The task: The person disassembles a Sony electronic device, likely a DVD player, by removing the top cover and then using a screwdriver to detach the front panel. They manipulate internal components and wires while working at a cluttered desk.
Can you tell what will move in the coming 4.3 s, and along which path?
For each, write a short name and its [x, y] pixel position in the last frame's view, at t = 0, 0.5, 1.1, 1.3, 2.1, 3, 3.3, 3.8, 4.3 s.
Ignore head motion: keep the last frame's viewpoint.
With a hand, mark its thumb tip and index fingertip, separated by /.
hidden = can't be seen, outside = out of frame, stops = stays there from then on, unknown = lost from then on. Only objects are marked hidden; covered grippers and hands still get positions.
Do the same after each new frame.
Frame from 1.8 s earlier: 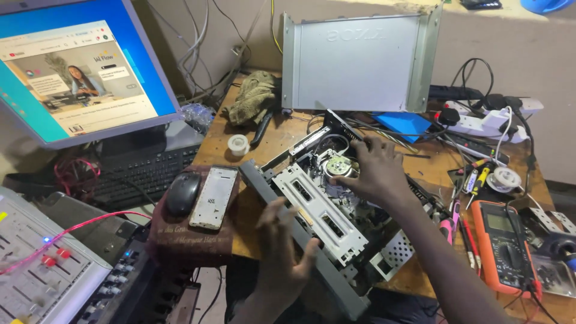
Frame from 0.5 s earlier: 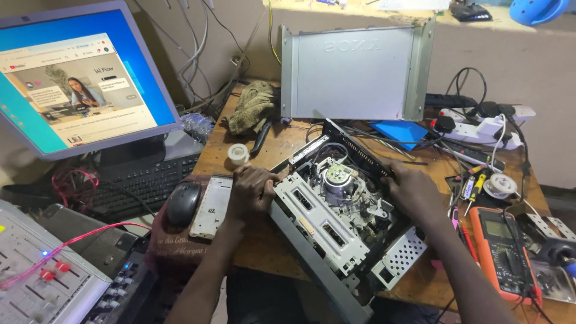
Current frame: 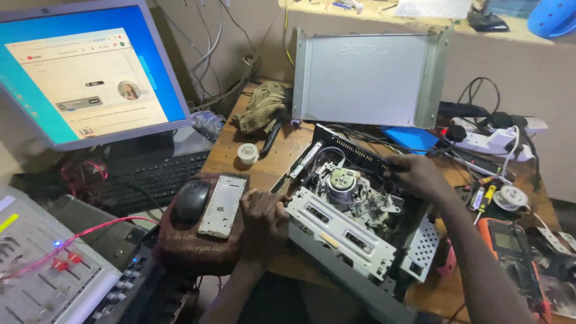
pink and black screwdriver: [447, 259] [447, 259] [447, 259] [447, 259] [447, 259] [447, 259] [447, 259] [447, 259] [460, 257]
left hand: [279, 206]/[289, 204] [262, 196]/[272, 184] [252, 199]/[272, 213] [253, 202]/[269, 201] [263, 226]/[263, 209] [267, 224]/[264, 208] [267, 225]/[267, 207] [291, 223]/[285, 205] [423, 278]/[441, 238]
right hand: [385, 173]/[383, 162] [388, 173]/[388, 165] [401, 171]/[396, 168] [398, 172]/[393, 167] [439, 296]/[434, 290] [432, 310]/[416, 300] [437, 304]/[418, 304] [449, 255]/[454, 248] [446, 252]/[449, 234]

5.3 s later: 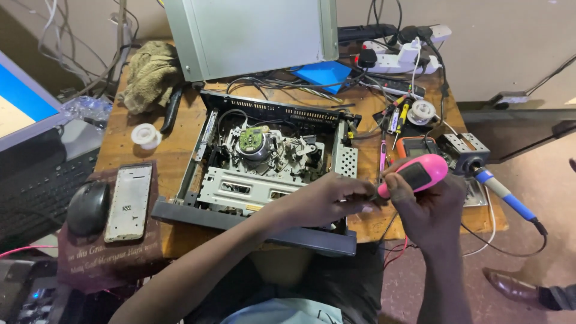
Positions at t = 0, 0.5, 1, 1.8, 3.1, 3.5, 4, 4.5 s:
pink and black screwdriver: [409, 177] [383, 186] [381, 184] [378, 191] [367, 184] [378, 176] [404, 178] [424, 173]
left hand: [368, 208]/[377, 203] [357, 203]/[364, 199] [360, 202]/[362, 199] [366, 210]/[371, 195] [375, 204]/[368, 187] [380, 202]/[374, 173] [365, 213]/[368, 191] [356, 212]/[348, 203]
right hand: [389, 177]/[389, 177] [361, 189]/[370, 197] [356, 186]/[367, 197] [394, 174]/[369, 164] [348, 201]/[383, 171] [377, 181]/[380, 145] [386, 179]/[419, 140] [407, 176]/[448, 132]

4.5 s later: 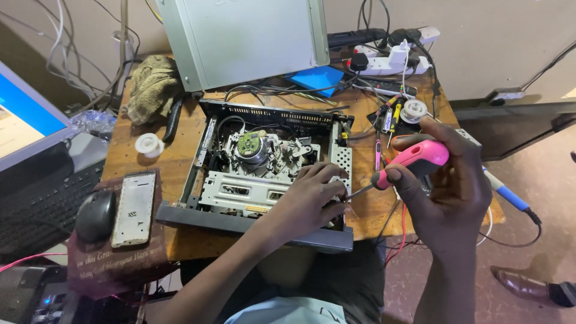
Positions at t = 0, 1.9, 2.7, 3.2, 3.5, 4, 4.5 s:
open VCR chassis: [259, 174] [259, 174] [259, 175] [256, 184] [256, 187] [257, 185] [253, 187]
pink and black screwdriver: [407, 165] hidden [404, 153] [404, 102] [392, 95] [375, 100] [387, 102]
left hand: [351, 209]/[343, 200] [126, 207]/[127, 188] [358, 200]/[341, 148] [358, 196]/[340, 155] [361, 199]/[340, 157] [354, 185]/[341, 144] [359, 196]/[341, 145]

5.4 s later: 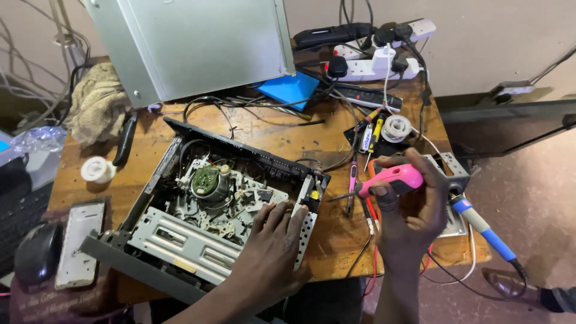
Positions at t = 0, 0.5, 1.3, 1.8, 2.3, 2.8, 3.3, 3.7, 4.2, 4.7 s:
pink and black screwdriver: [388, 181] [382, 184] [389, 209] [346, 268] [319, 265] [314, 257] [320, 271] [310, 268] [315, 261] [317, 260]
left hand: [309, 265]/[305, 212] [314, 261]/[303, 217] [307, 259]/[298, 225] [314, 259]/[302, 234] [316, 198]/[306, 171] [316, 207]/[313, 171] [313, 203]/[310, 167] [312, 200]/[314, 164] [298, 189]/[298, 184] [310, 203]/[289, 209]
right hand: [381, 184]/[411, 157] [375, 188]/[411, 157] [379, 201]/[417, 184] [332, 262]/[359, 269] [319, 266]/[322, 248] [283, 255]/[314, 228] [297, 254]/[313, 223] [264, 300]/[320, 219] [277, 296]/[322, 221] [278, 294]/[321, 218]

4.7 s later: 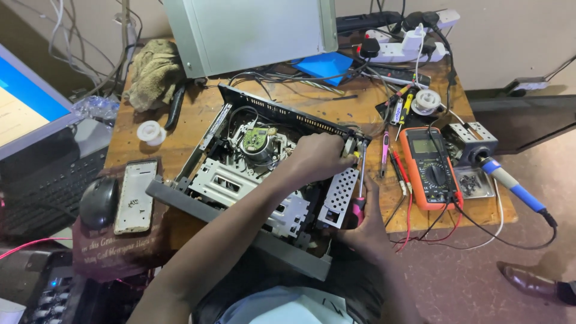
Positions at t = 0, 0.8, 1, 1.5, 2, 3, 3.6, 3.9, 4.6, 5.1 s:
pink and black screwdriver: [358, 210] [366, 230] [365, 235] [369, 238] [363, 235] [353, 232] [356, 233] [355, 237] [346, 239] [351, 238]
left hand: [352, 158]/[331, 165] [359, 146]/[362, 124] [362, 160]/[370, 133] [363, 166]/[374, 132] [362, 166]/[375, 134] [355, 164]/[371, 134] [359, 166]/[372, 133] [364, 169]/[348, 140] [355, 200]/[356, 156] [360, 207]/[356, 161]
right hand: [323, 238]/[361, 174] [368, 198]/[364, 196] [366, 202]/[360, 197] [371, 209]/[366, 199] [367, 204]/[365, 200] [361, 203]/[361, 196] [365, 204]/[364, 198] [365, 209]/[363, 206] [353, 218]/[357, 206] [357, 212]/[359, 206]

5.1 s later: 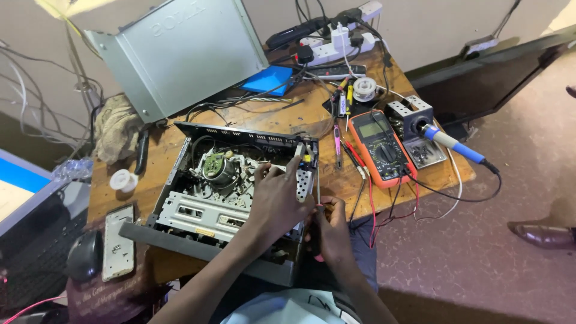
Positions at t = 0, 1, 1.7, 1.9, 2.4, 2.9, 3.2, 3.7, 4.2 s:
open VCR chassis: [221, 200] [235, 195] [213, 197] stops
pink and black screwdriver: [318, 232] hidden [294, 129] [276, 107] [278, 115] [278, 120] [280, 122] [279, 128] [275, 125]
left hand: [310, 200]/[298, 159] [317, 214]/[298, 176] [263, 149]/[280, 126] [277, 142]/[289, 126] [283, 142]/[290, 131] [282, 141]/[284, 139] [282, 142]/[284, 141] [272, 137]/[280, 133] [265, 139]/[276, 128]
right hand: [317, 206]/[321, 200] [338, 214]/[343, 194] [271, 141]/[304, 103] [260, 114]/[276, 88] [265, 122]/[276, 100] [267, 128]/[276, 106] [269, 133]/[277, 110] [271, 143]/[276, 122] [272, 142]/[270, 129]

